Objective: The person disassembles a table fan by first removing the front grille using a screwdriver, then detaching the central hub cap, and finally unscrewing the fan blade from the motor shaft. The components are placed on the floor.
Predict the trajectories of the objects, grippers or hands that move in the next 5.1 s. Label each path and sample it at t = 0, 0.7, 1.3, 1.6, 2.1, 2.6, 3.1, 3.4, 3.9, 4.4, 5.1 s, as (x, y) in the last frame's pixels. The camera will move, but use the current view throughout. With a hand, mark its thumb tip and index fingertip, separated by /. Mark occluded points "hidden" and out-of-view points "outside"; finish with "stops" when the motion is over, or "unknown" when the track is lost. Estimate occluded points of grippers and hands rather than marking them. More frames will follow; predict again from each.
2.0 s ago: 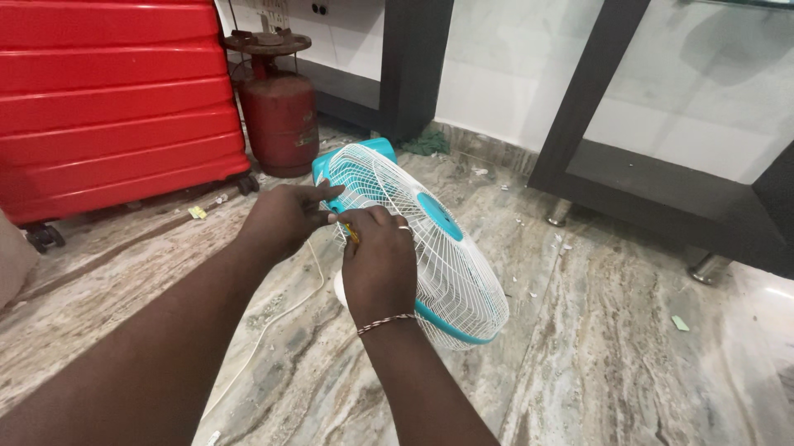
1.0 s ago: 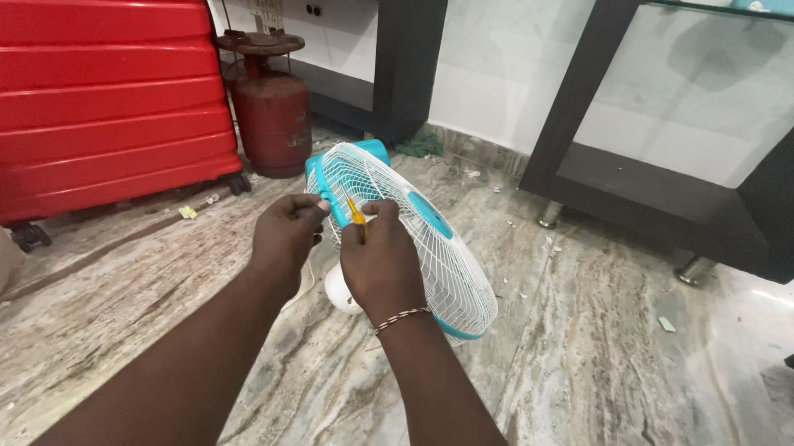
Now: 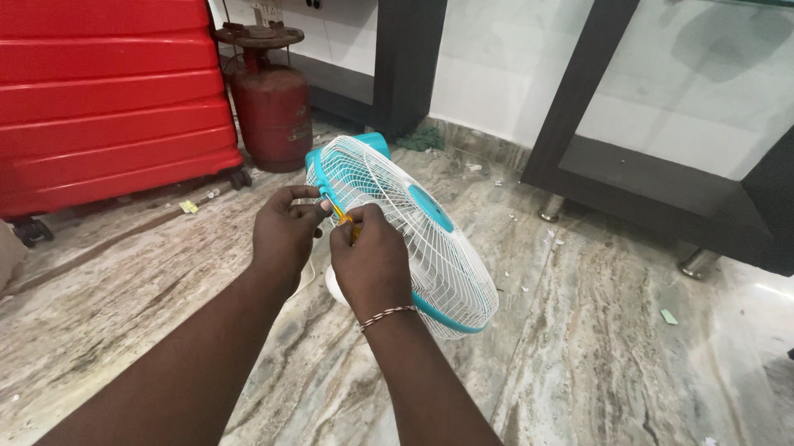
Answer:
right hand: (340, 225)/(352, 218) (339, 224)/(351, 222) (345, 228)/(349, 216) (343, 231)/(333, 205) (339, 224)/(349, 226) (338, 228)/(349, 225) (344, 217)/(345, 209) (343, 230)/(349, 213) (341, 231)/(345, 221) (327, 212)/(338, 215) (327, 216)/(336, 219)

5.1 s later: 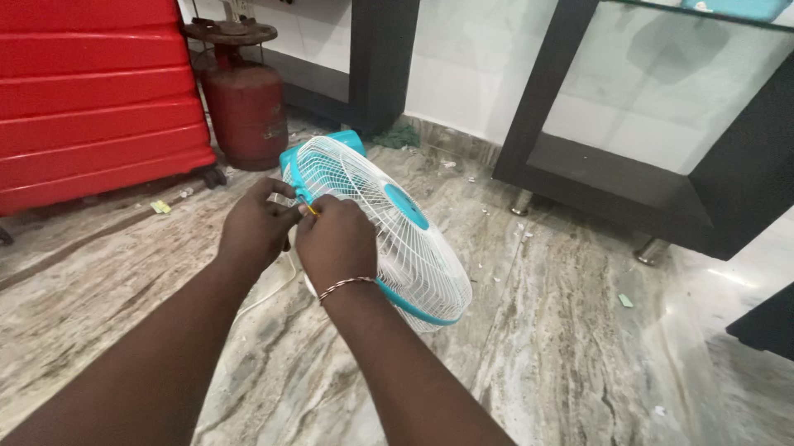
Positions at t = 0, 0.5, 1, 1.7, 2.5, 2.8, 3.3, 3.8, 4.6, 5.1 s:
yellow screwdriver: (311, 211) (316, 214) (318, 217) (312, 216) (316, 212) (323, 219) (316, 216) (321, 219) (329, 223) (325, 229)
right hand: (305, 211)/(313, 214) (307, 214)/(321, 212) (320, 223)/(319, 202) (307, 230)/(328, 220) (314, 220)/(317, 210) (328, 228)/(319, 202) (306, 213)/(318, 214) (327, 229)/(306, 214) (330, 227)/(320, 211) (317, 229)/(315, 212)

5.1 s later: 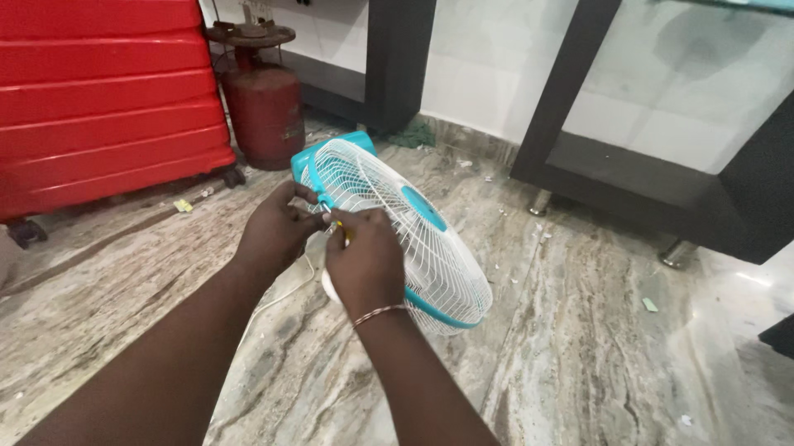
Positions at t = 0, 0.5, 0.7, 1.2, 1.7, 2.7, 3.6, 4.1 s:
right hand: (333, 227)/(331, 211) (334, 229)/(341, 210) (336, 231)/(337, 204) (342, 242)/(350, 206) (335, 233)/(349, 223) (342, 238)/(339, 211) (336, 237)/(338, 224) (341, 234)/(346, 217)

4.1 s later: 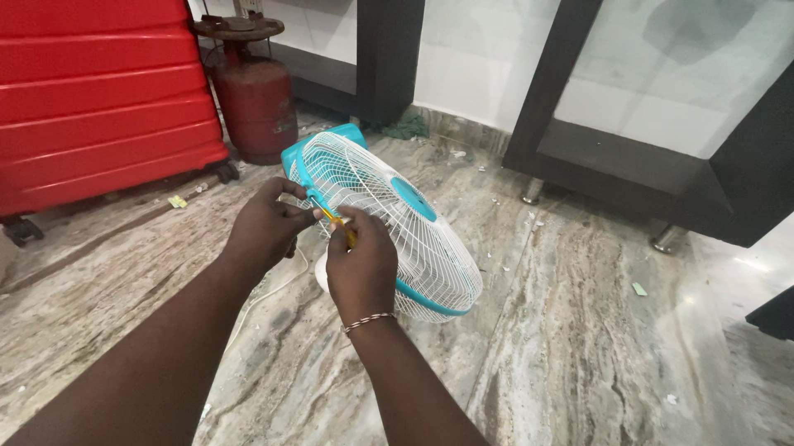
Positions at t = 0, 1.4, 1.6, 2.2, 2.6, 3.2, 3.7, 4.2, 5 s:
yellow screwdriver: (337, 223) (487, 304) (490, 311) (483, 307) (519, 302) (501, 234) (363, 162) (78, 313) (263, 334)
white front fan grille with teal hub: (403, 216) (403, 216) (403, 216) (413, 213) (419, 210) (421, 167) (235, 104) outside (99, 301)
teal grille retaining ring: (381, 234) (379, 231) (380, 231) (358, 247) (350, 262) (364, 256) stops
left hand: (321, 214)/(302, 199) (347, 231)/(322, 233) (357, 236)/(326, 229) (296, 282)/(282, 275) (274, 318)/(262, 312) (278, 247)/(276, 241) (104, 292)/(118, 280) outside (40, 379)/outside
right hand: (334, 225)/(339, 207) (456, 304)/(453, 304) (450, 307)/(453, 304) (452, 303)/(447, 302) (488, 287)/(479, 285) (508, 206)/(505, 197) (329, 142)/(330, 129) (70, 333)/(74, 316) (284, 335)/(266, 305)

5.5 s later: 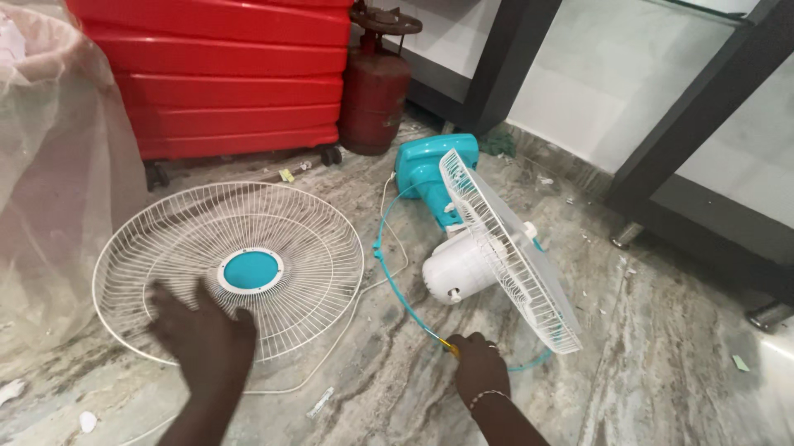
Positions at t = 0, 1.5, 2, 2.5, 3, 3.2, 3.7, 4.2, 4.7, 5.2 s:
yellow screwdriver: (447, 346) (354, 355) (296, 359) (291, 359) (277, 372) (267, 379) (253, 402) (264, 437) (305, 373) (314, 322)
white front fan grille with teal hub: (242, 270) (242, 270) (242, 270) (242, 270) (243, 274) (252, 279) (256, 296) (273, 324) (276, 324) (282, 326)
teal grille retaining ring: (464, 275) (309, 194) (241, 276) (229, 270) (226, 276) (225, 283) (211, 314) (204, 331) (192, 338) (192, 338)
left hand: (241, 311)/(192, 280) (241, 301)/(239, 296) (203, 348)/(203, 342) (188, 343)/(156, 346) (201, 342)/(119, 341) (197, 346)/(122, 350) (158, 352)/(93, 354) (227, 330)/(208, 311) (265, 383)/(235, 329) (281, 376)/(256, 325)
right hand: (464, 358)/(450, 345) (380, 341)/(353, 319) (322, 350)/(299, 341) (317, 354)/(293, 343) (299, 370)/(270, 365) (288, 377)/(255, 367) (261, 407)/(247, 395) outside/(271, 440) (311, 384)/(313, 382) (299, 334)/(311, 308)

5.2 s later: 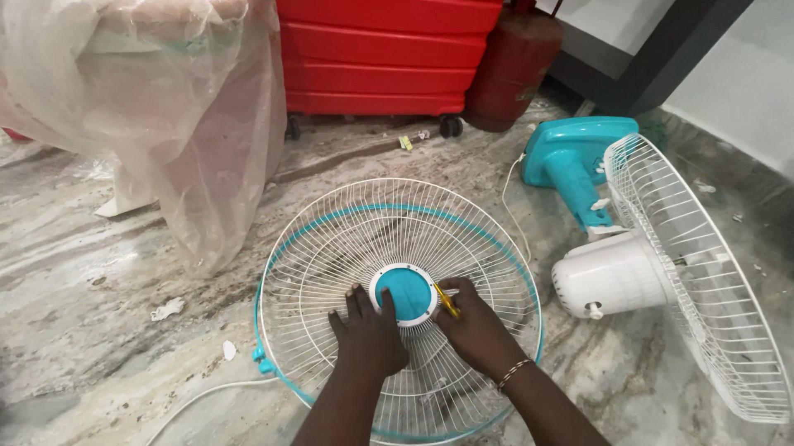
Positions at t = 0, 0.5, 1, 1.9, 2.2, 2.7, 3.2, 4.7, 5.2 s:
yellow screwdriver: (445, 300) (467, 272) (454, 284) (467, 283) (462, 289) (467, 287) (460, 290) stops
white front fan grille with teal hub: (402, 295) (409, 295) (420, 302) stops
left hand: (399, 346)/(378, 289) (418, 359)/(399, 293) (420, 365)/(425, 318) (426, 344)/(427, 308) (428, 344)/(426, 308) (428, 343)/(426, 308) (429, 340)/(428, 307) (436, 341)/(437, 320) (434, 341)/(438, 320)
right hand: (430, 311)/(441, 284) (457, 287)/(456, 265) (443, 289)/(452, 275) (461, 289)/(470, 253) (459, 300)/(463, 260) (461, 297)/(467, 261) (446, 296)/(459, 265) (459, 292)/(458, 268) (457, 289)/(458, 270)

